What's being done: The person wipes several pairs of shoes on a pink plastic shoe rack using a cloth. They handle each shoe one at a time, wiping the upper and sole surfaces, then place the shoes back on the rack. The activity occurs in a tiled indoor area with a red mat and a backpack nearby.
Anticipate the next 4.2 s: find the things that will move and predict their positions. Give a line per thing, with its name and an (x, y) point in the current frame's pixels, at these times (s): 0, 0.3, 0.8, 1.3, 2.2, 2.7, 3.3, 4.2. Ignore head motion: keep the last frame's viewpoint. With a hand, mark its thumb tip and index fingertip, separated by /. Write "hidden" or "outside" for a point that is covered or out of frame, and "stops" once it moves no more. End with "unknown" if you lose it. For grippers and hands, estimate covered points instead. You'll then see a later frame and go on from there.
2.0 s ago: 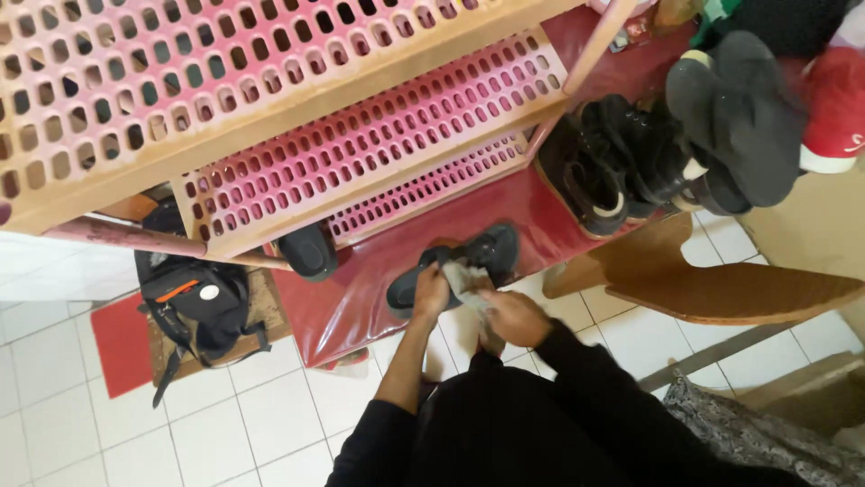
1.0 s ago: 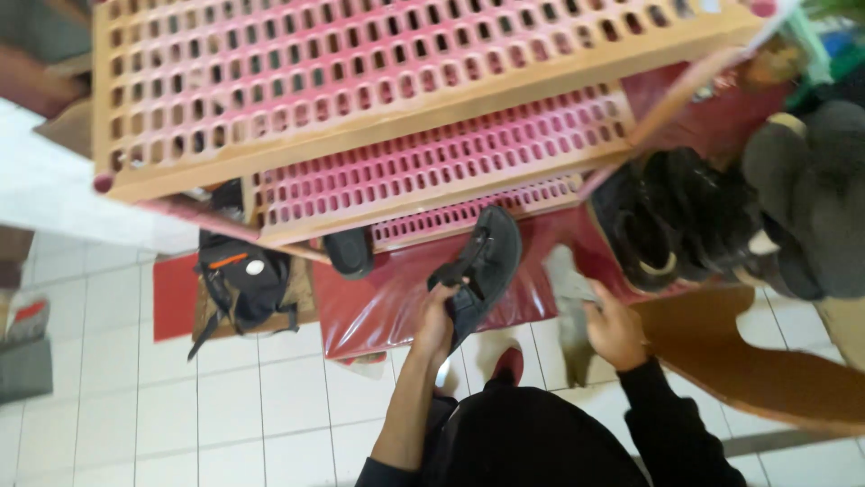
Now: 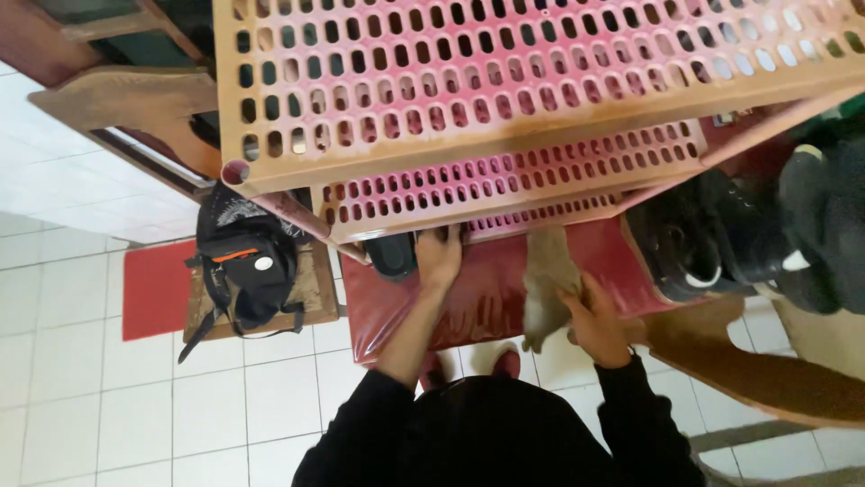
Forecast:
grey-beige wiping cloth: (547, 281) (502, 281) (567, 293) (766, 286) (853, 284) (862, 294) (661, 265) (496, 258)
black sneaker with white heel patch: (679, 243) (679, 243) (679, 243) (679, 243) (679, 243) (695, 224) (626, 301) (525, 336)
left hand: (456, 221)/(444, 215) (486, 277)/(493, 264) (581, 324)/(587, 303) (747, 315)/(735, 230) outside (740, 261)/(713, 252) (596, 259)/(616, 297) (510, 297)/(523, 323)
right hand: (563, 297)/(569, 270) (520, 284)/(516, 262) (592, 301)/(580, 279) (825, 304)/(769, 258) (860, 304)/(826, 283) outside/(852, 271) (685, 323)/(663, 283) (516, 253)/(500, 260)

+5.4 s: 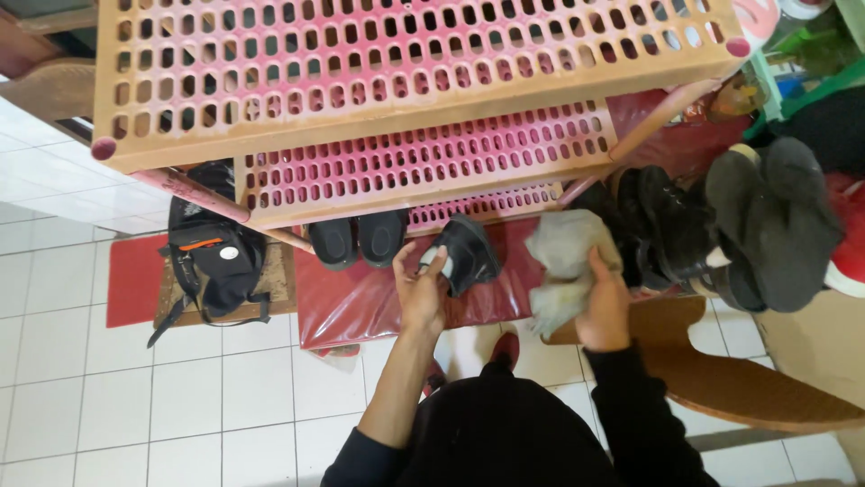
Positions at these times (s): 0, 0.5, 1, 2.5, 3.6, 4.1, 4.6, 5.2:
grey-beige wiping cloth: (568, 264) (476, 252) (475, 297) (488, 259) (488, 252) (533, 264) (508, 274) (509, 272)
black sneaker with white heel patch: (462, 254) (436, 241) (442, 245) (449, 307) (470, 304) (465, 321) (465, 321) (432, 280)
left hand: (442, 255)/(418, 246) (422, 241)/(409, 227) (410, 242)/(399, 234) (426, 265)/(430, 256) (449, 251)/(455, 237) (494, 303)/(492, 280) (470, 297)/(472, 286) (455, 330)/(462, 297)
right hand: (595, 250)/(577, 241) (462, 281)/(469, 251) (480, 310)/(479, 284) (503, 253)/(500, 257) (489, 283)/(480, 277) (546, 245)/(538, 236) (537, 258)/(528, 250) (529, 259)/(526, 266)

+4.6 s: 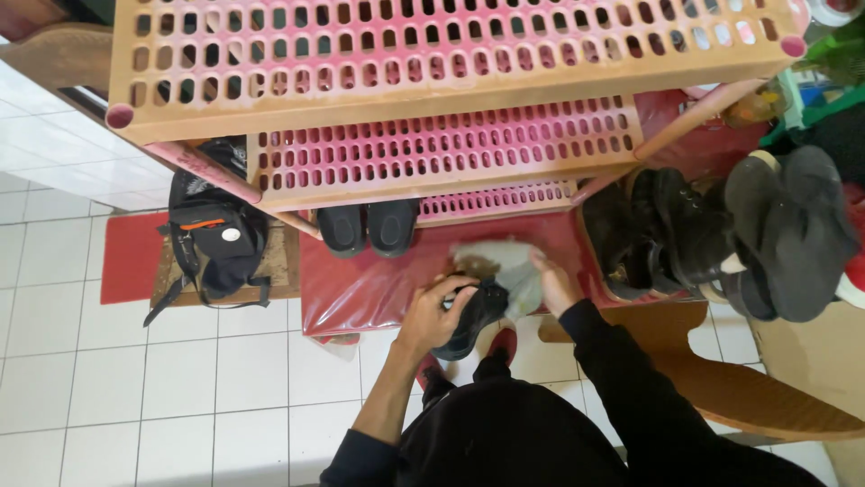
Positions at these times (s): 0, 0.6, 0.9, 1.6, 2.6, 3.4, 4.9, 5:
grey-beige wiping cloth: (506, 271) (507, 268) (473, 242) (486, 241) (459, 256) (412, 273) (550, 288) (553, 286)
black sneaker with white heel patch: (469, 315) (436, 273) (429, 277) (429, 284) (421, 297) (424, 291) (429, 211) (426, 208)
left hand: (472, 292)/(474, 281) (454, 325)/(463, 291) (434, 329)/(428, 301) (416, 331)/(422, 311) (413, 331)/(419, 316) (411, 333)/(419, 318) (447, 212)/(436, 189) (449, 208)/(432, 188)
right hand: (536, 255)/(526, 247) (528, 256)/(524, 262) (474, 243)/(472, 236) (509, 225)/(511, 228) (478, 286)/(474, 269) (422, 290)/(427, 288) (591, 266)/(573, 260) (596, 269)/(573, 261)

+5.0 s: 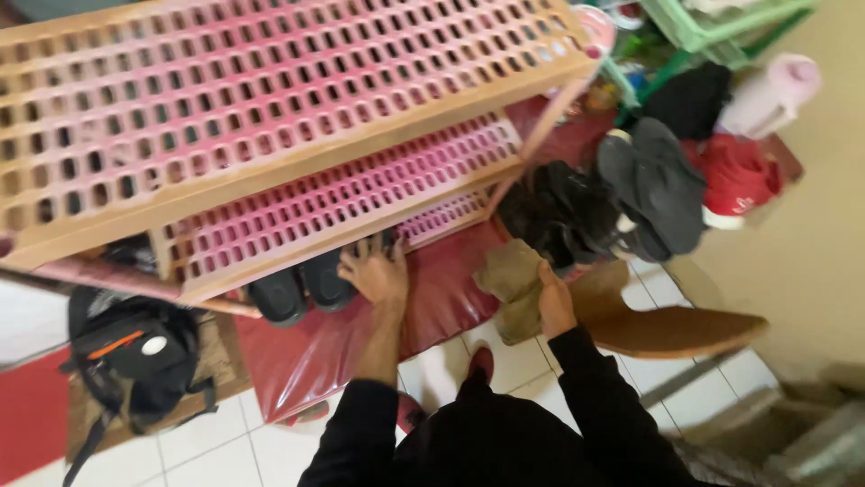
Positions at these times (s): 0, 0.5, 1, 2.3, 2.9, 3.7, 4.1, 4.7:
grey-beige wiping cloth: (514, 287) (588, 296) (683, 241) (503, 267) (483, 278) (496, 268) (477, 249) (463, 262)
black sneaker with white heel patch: (588, 206) (588, 206) (593, 194) (467, 299) (468, 314) (486, 280) (497, 278) (482, 276)
left hand: (400, 241)/(379, 227) (519, 292)/(512, 266) (629, 245)/(630, 208) (451, 319)/(439, 319) (464, 312)/(454, 308) (480, 258)/(473, 258) (506, 265)/(500, 267) (467, 261)/(464, 265)
right hand: (545, 261)/(524, 260) (625, 278)/(597, 269) (702, 232)/(689, 222) (522, 243)/(518, 241) (481, 307)/(498, 277) (515, 287)/(501, 292) (492, 252)/(476, 258) (471, 258)/(466, 262)

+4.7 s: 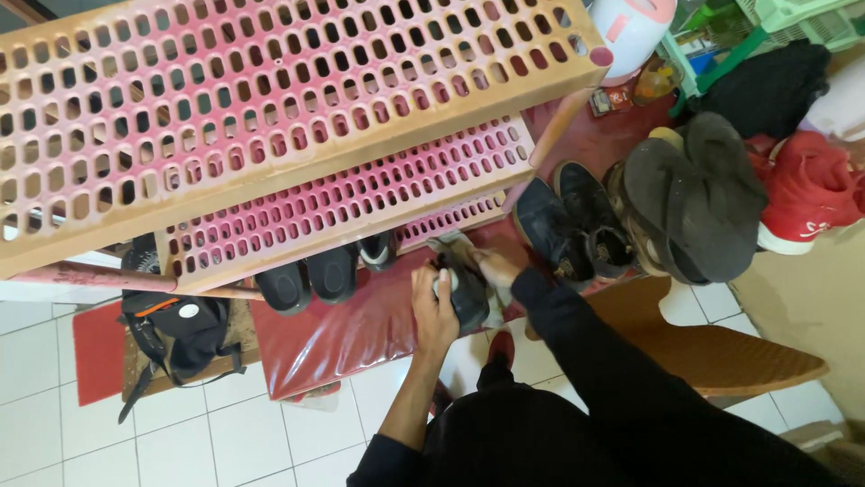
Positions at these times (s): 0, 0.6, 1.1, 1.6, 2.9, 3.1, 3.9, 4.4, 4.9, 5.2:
grey-beige wiping cloth: (468, 257) (560, 250) (447, 285) (444, 300) (444, 285) (442, 255) (449, 294) (508, 269) (452, 306) (448, 328)
black sneaker with white heel patch: (464, 287) (456, 276) (421, 260) (411, 258) (459, 326) (460, 327) (462, 328) (461, 322) (452, 312) (454, 307)
left hand: (445, 272)/(445, 275) (433, 269)/(454, 289) (391, 275)/(416, 264) (369, 280)/(393, 263) (413, 321)/(409, 348) (401, 322)/(401, 347) (461, 372)/(445, 381) (424, 345)/(419, 361) (405, 318)/(410, 332) (410, 304)/(416, 319)
right hand: (475, 255)/(471, 256) (595, 228)/(578, 219) (432, 318)/(437, 291) (431, 326)/(432, 316) (448, 280)/(448, 277) (458, 262)/(459, 256) (445, 278)/(443, 277) (531, 244)/(521, 237) (452, 335)/(451, 336) (475, 339)/(461, 325)

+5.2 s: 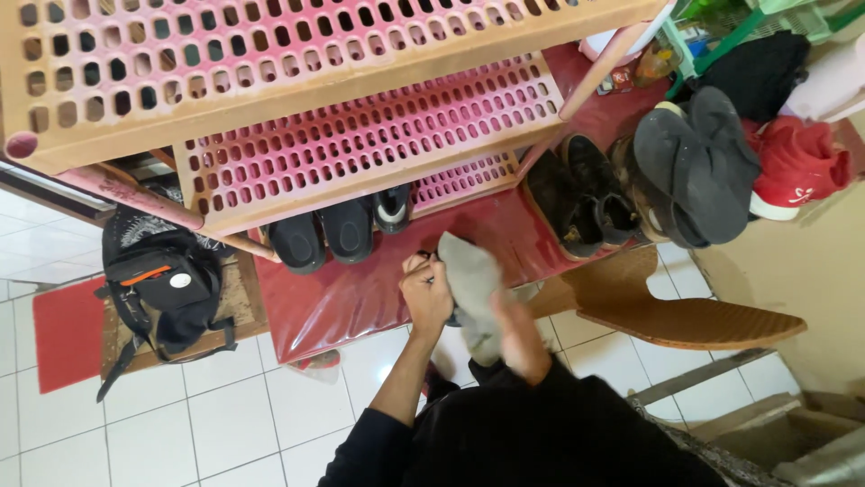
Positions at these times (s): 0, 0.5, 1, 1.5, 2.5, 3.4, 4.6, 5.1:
grey-beige wiping cloth: (470, 287) (500, 316) (511, 307) (516, 329) (343, 435) (292, 439) (306, 448) (303, 460)
black sneaker with white heel patch: (449, 291) (475, 313) (406, 338) (406, 338) (406, 338) hidden (423, 405) (423, 367)
left hand: (440, 258)/(443, 274) (486, 285)/(471, 267) (410, 293)/(410, 282) (396, 329)/(399, 326) (340, 421)/(348, 424) (307, 420)/(310, 424) (310, 432)/(315, 439) (302, 447)/(311, 453)
right hand: (499, 296)/(482, 286) (492, 315)/(491, 270) (515, 294)/(515, 279) (513, 318)/(519, 296) (445, 394)/(448, 392) (389, 409)/(397, 399) (415, 421)/(428, 405) (393, 409)/(408, 405)

